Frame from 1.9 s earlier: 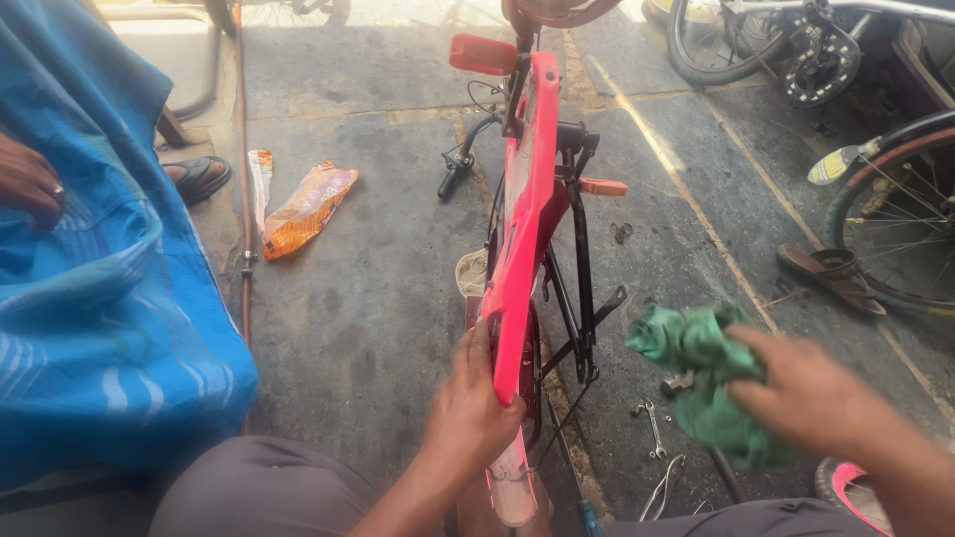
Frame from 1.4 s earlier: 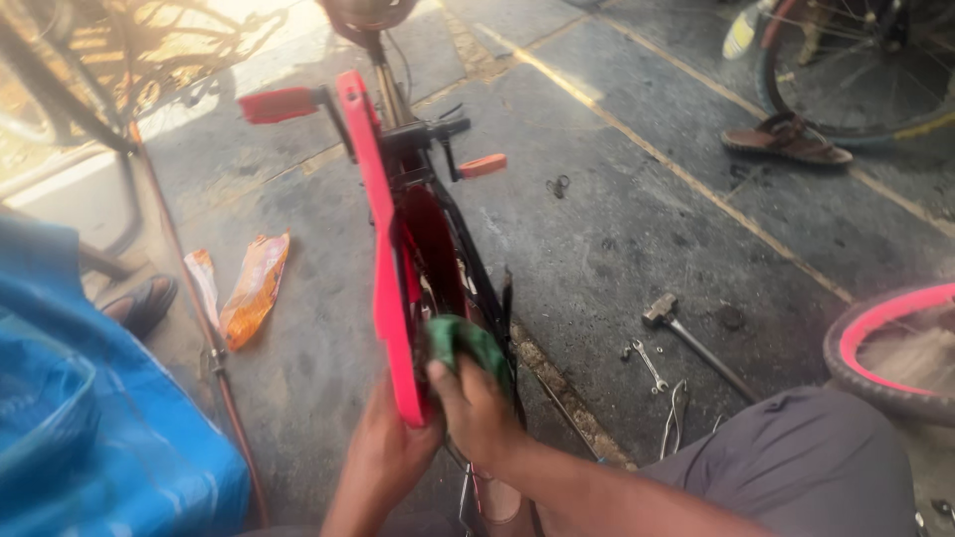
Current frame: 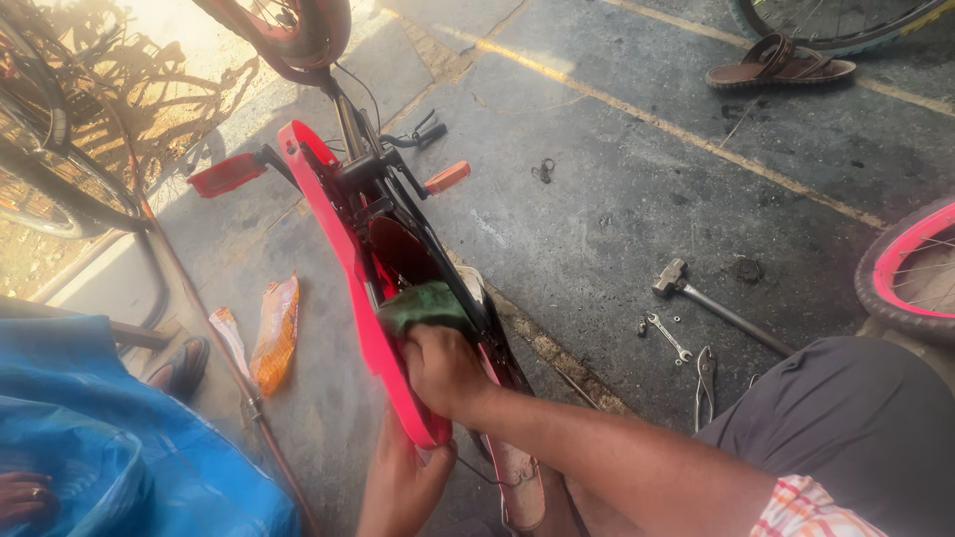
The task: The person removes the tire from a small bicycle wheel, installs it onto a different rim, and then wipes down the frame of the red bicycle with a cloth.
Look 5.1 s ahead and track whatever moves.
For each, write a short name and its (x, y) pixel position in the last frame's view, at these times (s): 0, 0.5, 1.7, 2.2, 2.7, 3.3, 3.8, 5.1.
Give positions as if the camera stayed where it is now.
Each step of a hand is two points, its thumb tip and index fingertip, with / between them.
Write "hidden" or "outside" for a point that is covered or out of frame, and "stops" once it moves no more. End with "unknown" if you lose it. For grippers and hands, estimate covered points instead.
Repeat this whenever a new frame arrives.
green cloth: (424, 310) (422, 299) (428, 302) (429, 304) (447, 348) (466, 383) (460, 389) (448, 376)
left hand: (447, 444)/(420, 389) (443, 441)/(421, 391) (454, 441)/(389, 365) (451, 436)/(393, 369) (451, 440)/(398, 372) (448, 445)/(418, 392) (442, 450)/(420, 399) (436, 446)/(374, 369)
right hand: (405, 337)/(402, 340) (418, 327)/(417, 330) (422, 324)/(416, 319) (429, 344)/(424, 334) (455, 394)/(451, 394) (468, 429)/(448, 418) (473, 423)/(457, 423) (433, 416)/(403, 410)

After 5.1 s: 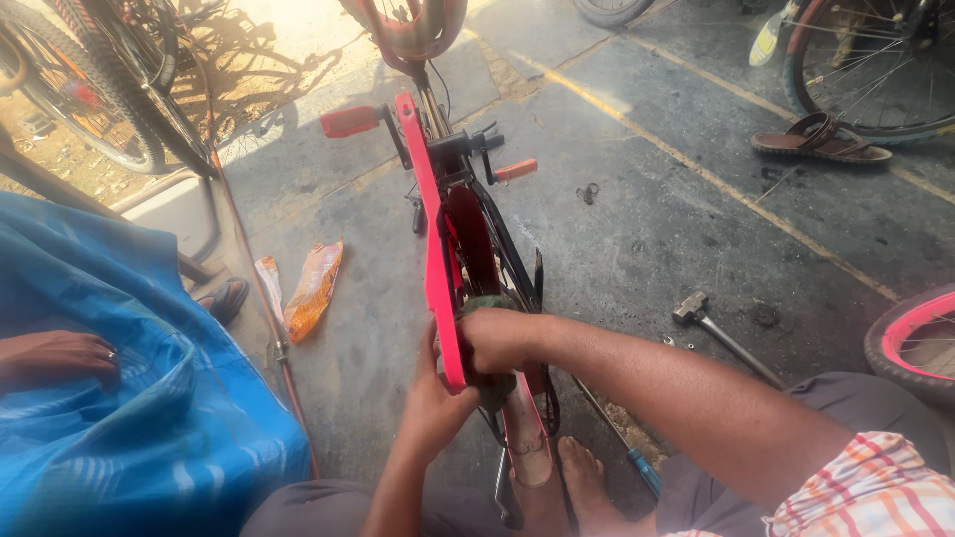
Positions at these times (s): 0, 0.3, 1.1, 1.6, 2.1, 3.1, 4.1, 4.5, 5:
green cloth: (489, 336) (483, 343) (763, 301) (612, 394) (537, 347) (538, 351) (537, 394) (530, 381) (512, 324)
left hand: (471, 390)/(427, 318) (476, 388)/(430, 317) (483, 406)/(418, 339) (557, 403)/(513, 349) (529, 376)/(508, 328) (522, 381)/(509, 331) (516, 381)/(507, 331) (514, 380)/(506, 330) (510, 371)/(509, 346)
right hand: (471, 367)/(445, 358) (495, 348)/(481, 337) (808, 266)/(802, 234) (644, 341)/(634, 332) (535, 354)/(531, 335) (554, 353)/(543, 341) (559, 377)/(538, 367) (547, 378)/(535, 362) (512, 325)/(531, 319)

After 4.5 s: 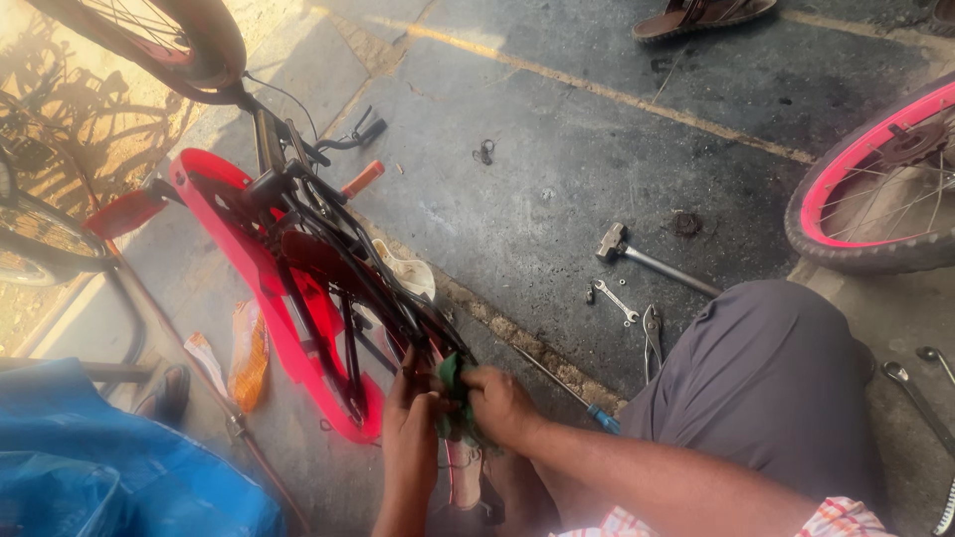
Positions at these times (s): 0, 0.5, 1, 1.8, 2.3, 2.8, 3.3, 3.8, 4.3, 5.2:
green cloth: (455, 394) (413, 347) (530, 384) (424, 361) (431, 364) (431, 501) (381, 511) (271, 437) (327, 466) (373, 526)
left hand: (430, 405)/(414, 352) (427, 395)/(425, 364) (447, 400)/(436, 368) (486, 424)/(479, 422) (424, 466)/(423, 456) (436, 509)/(443, 474) (322, 506)/(343, 485) (315, 447)/(284, 419) (355, 437)/(326, 404) (340, 472)/(345, 454)
right hand: (471, 385)/(456, 372) (412, 348)/(432, 335) (520, 361)/(537, 354) (422, 344)/(441, 333) (421, 344)/(452, 329) outside/(432, 518) (348, 438)/(363, 386) (368, 423)/(368, 385) (376, 418)/(374, 378) (376, 436)/(383, 388)

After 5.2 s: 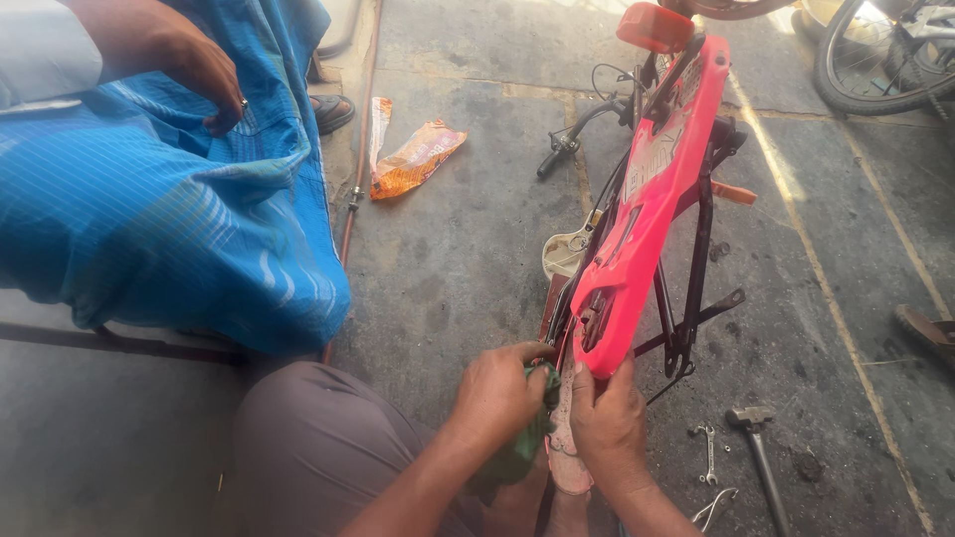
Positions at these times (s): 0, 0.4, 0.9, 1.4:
green cloth: (525, 425) (542, 328) (495, 352) (484, 313)
left hand: (547, 365)/(545, 352) (546, 333)/(523, 293) (580, 364)/(583, 343) (571, 351)/(580, 334)
right hand: (582, 368)/(611, 341) (579, 391)/(607, 344) (592, 388)/(606, 349) (585, 368)/(604, 339)

